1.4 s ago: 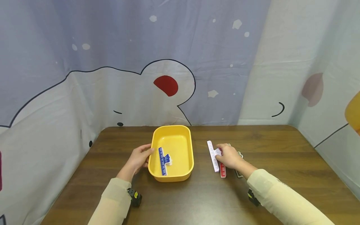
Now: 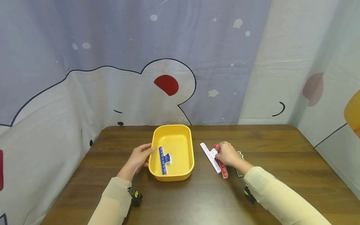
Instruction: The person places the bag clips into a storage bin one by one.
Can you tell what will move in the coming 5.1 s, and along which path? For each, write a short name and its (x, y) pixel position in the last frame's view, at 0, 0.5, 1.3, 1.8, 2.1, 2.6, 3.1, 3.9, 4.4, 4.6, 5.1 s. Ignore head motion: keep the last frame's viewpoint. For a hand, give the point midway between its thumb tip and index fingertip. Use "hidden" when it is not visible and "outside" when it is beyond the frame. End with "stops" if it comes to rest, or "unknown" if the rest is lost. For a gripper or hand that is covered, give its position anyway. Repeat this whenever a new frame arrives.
right hand: (215, 153) (213, 154) (212, 152) (210, 150) (210, 151) (211, 150) (212, 149) (213, 148) (212, 146) stops

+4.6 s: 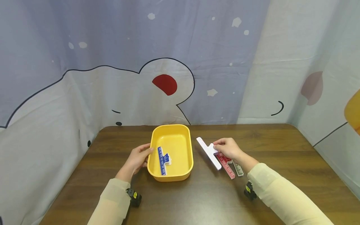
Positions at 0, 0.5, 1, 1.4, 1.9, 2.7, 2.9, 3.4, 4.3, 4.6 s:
pale lavender bag clip: (210, 153) (209, 151) (207, 150) (206, 149) (204, 149) (200, 150) (199, 150) (198, 150) (194, 151) (193, 151)
right hand: (211, 145) (211, 144) (210, 143) (208, 142) (206, 142) (201, 142) (200, 142) (199, 142) (195, 143) (194, 143)

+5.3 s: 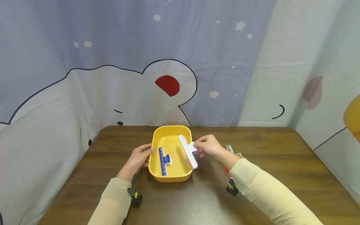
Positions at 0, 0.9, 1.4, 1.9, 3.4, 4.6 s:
pale lavender bag clip: (189, 151) (184, 150) (182, 150) (180, 150) (174, 155) (172, 159)
right hand: (192, 145) (187, 145) (185, 145) (182, 144) (175, 149) (173, 154)

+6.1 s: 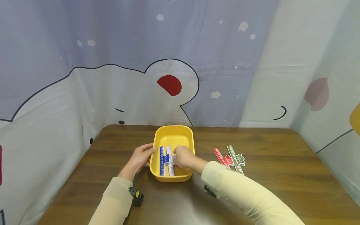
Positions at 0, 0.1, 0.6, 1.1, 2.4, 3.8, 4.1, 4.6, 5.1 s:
right hand: (173, 156) (172, 157) (169, 156) (172, 153) (182, 151) (189, 149) (191, 149) (195, 149) (199, 151)

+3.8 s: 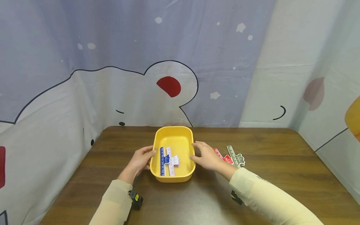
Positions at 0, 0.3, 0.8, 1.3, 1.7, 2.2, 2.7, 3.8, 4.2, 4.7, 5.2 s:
right hand: (189, 149) (191, 149) (195, 149) (199, 151) (203, 150) (209, 151) (212, 152) (226, 159) (226, 158) (225, 157) (224, 156)

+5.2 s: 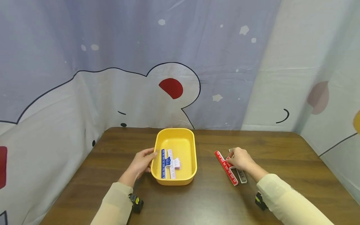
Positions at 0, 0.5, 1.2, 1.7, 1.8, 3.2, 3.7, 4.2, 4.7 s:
red bag clip: (227, 167) (225, 165) (221, 163) (218, 161) (217, 161) (211, 157) (209, 157) (207, 157) (205, 156)
right hand: (226, 159) (224, 157) (221, 156) (219, 155) (218, 154) (213, 151) (211, 150) (209, 150) (208, 150)

